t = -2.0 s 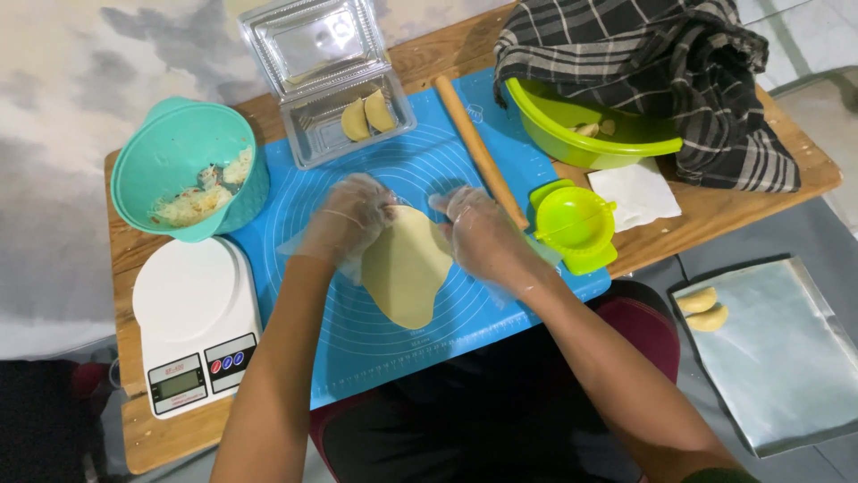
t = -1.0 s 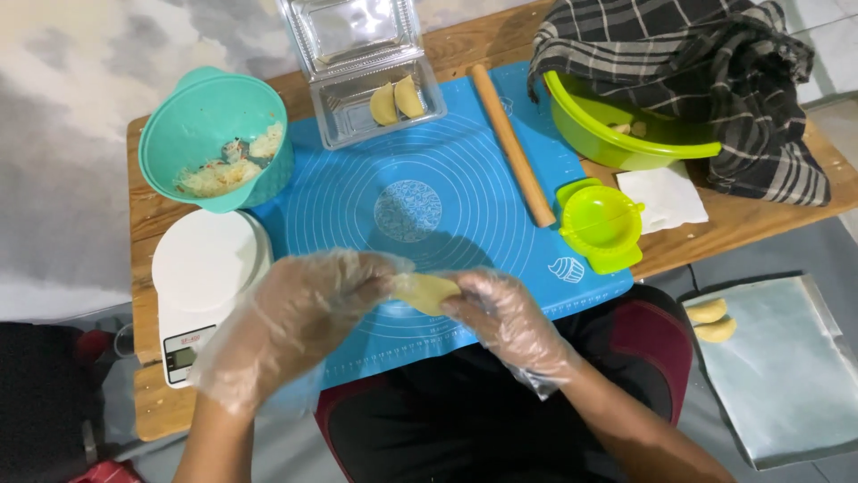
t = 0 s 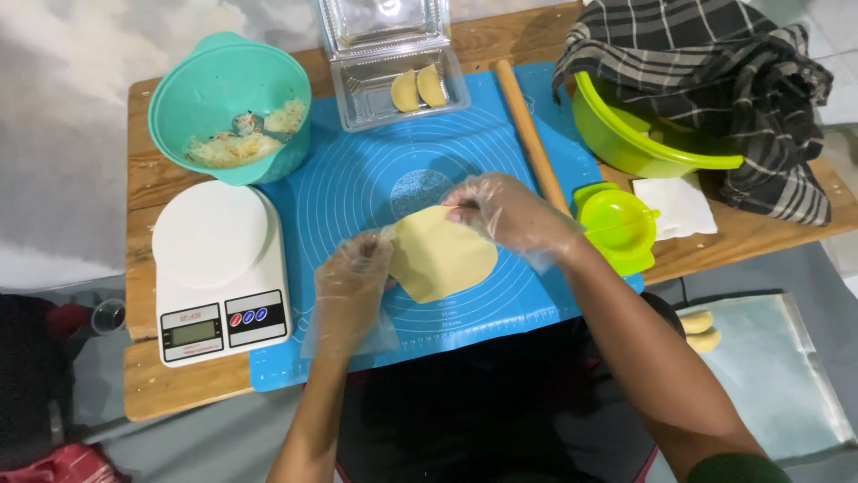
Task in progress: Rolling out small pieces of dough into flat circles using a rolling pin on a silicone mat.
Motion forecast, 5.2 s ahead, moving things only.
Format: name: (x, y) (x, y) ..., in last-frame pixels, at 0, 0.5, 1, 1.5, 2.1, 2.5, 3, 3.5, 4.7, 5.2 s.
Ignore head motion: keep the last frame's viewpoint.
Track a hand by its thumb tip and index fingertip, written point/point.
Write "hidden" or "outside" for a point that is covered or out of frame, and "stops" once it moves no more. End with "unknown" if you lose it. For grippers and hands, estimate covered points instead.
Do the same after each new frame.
wooden rolling pin: (534, 141) (534, 141) (534, 141) (528, 140) (426, 255) (439, 265) (441, 240) (444, 229) (447, 213) (446, 220)
left hand: (395, 241)/(387, 244) (388, 235)/(385, 242) (404, 254)/(386, 239) (407, 274)/(393, 227) (404, 241)/(377, 176) (409, 223)/(408, 174) (413, 194)/(402, 146) (412, 172)/(397, 128) (395, 144)/(376, 130) (399, 157)/(374, 122)
right hand: (453, 223)/(448, 218) (433, 211)/(425, 202) (442, 196)/(438, 190) (510, 167)/(557, 141) (460, 264)/(450, 233) (472, 238)/(468, 206) (469, 195)/(481, 143) (476, 164)/(477, 137) (484, 135)/(501, 103) (476, 149)/(491, 120)

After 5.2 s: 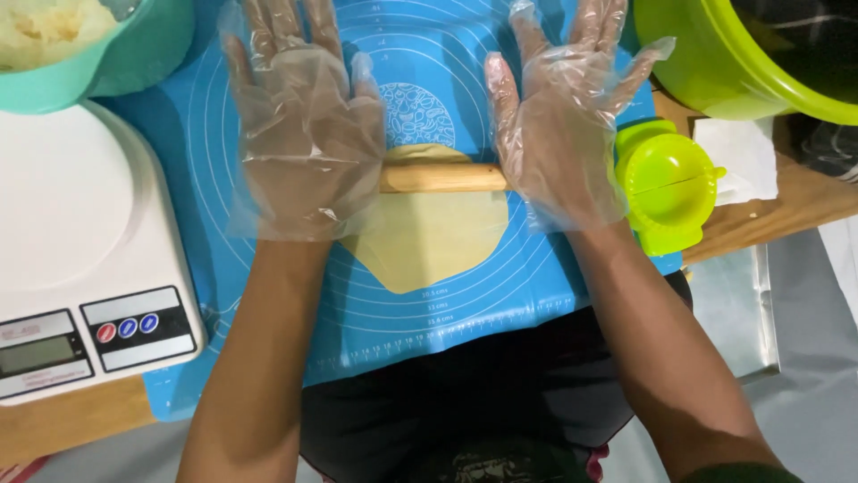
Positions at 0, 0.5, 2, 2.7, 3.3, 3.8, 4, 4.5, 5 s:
wooden rolling pin: (440, 177) (441, 203) (431, 144) (437, 159) (431, 126) (432, 135) (430, 126) (418, 117) (455, 188)
left hand: (361, 59)/outside (364, 114)/(314, 17) (312, 14)/outside (322, 30)/outside (272, 2)/outside (320, 37)/outside (363, 126)/(328, 98) (364, 114)/(316, 76) (424, 134)/(432, 40)
right hand: (496, 56)/outside (490, 107)/(515, 38) outside (516, 12)/outside outside outside (486, 112)/(500, 105) (484, 140)/(492, 100) (497, 175)/(519, 126)

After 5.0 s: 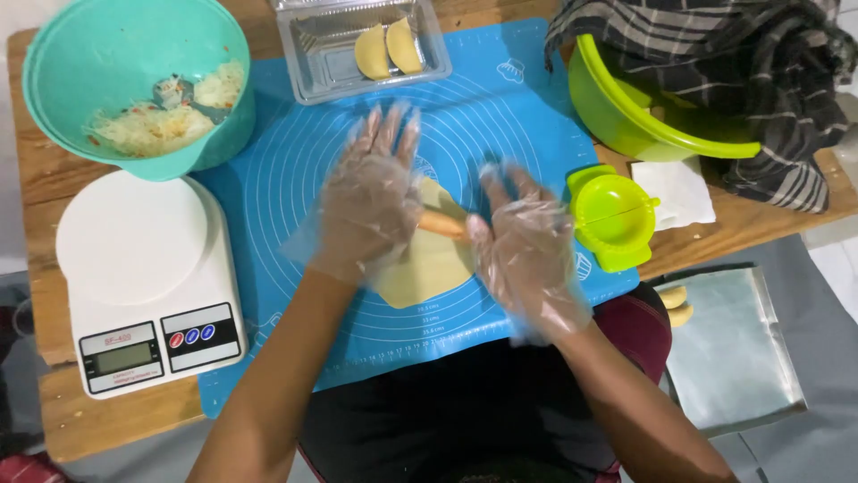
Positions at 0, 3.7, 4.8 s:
wooden rolling pin: (441, 224) (435, 154) (394, 265)
left hand: (415, 185)/(417, 121) (359, 434)/(322, 453) (332, 222)/(296, 178)
right hand: (470, 211)/(487, 176) (472, 185)/(492, 168) (401, 184)/(420, 117)

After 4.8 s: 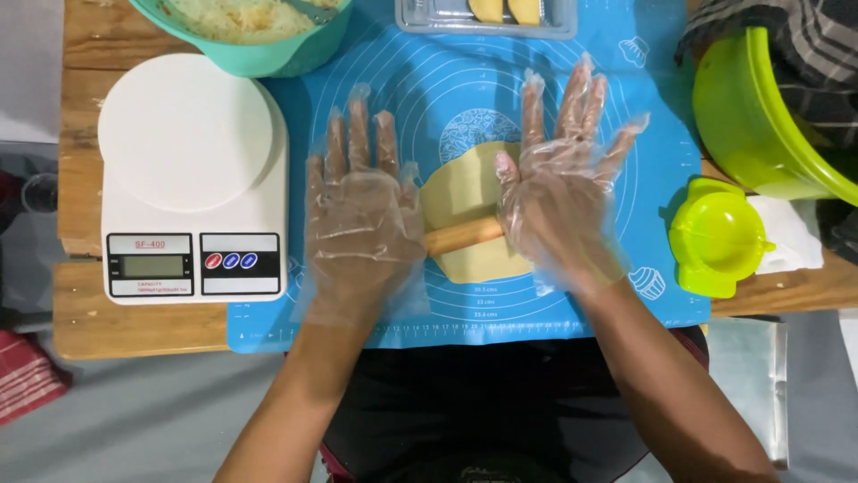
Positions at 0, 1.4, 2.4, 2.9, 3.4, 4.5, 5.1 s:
wooden rolling pin: (464, 235) (462, 244) (512, 305) (487, 219) (483, 179) (493, 145) (501, 156)
left hand: (408, 170)/(381, 108) (407, 200)/(387, 133) (481, 315)/(425, 239) (455, 157)/(415, 82) (395, 84)/(386, 5) (459, 62)/outside (467, 81)/outside
right hand: (497, 146)/(539, 73) (509, 171)/(529, 103) (581, 282)/(601, 230) (550, 144)/(577, 88) (541, 66)/(584, 24) (672, 12)/outside (659, 24)/outside

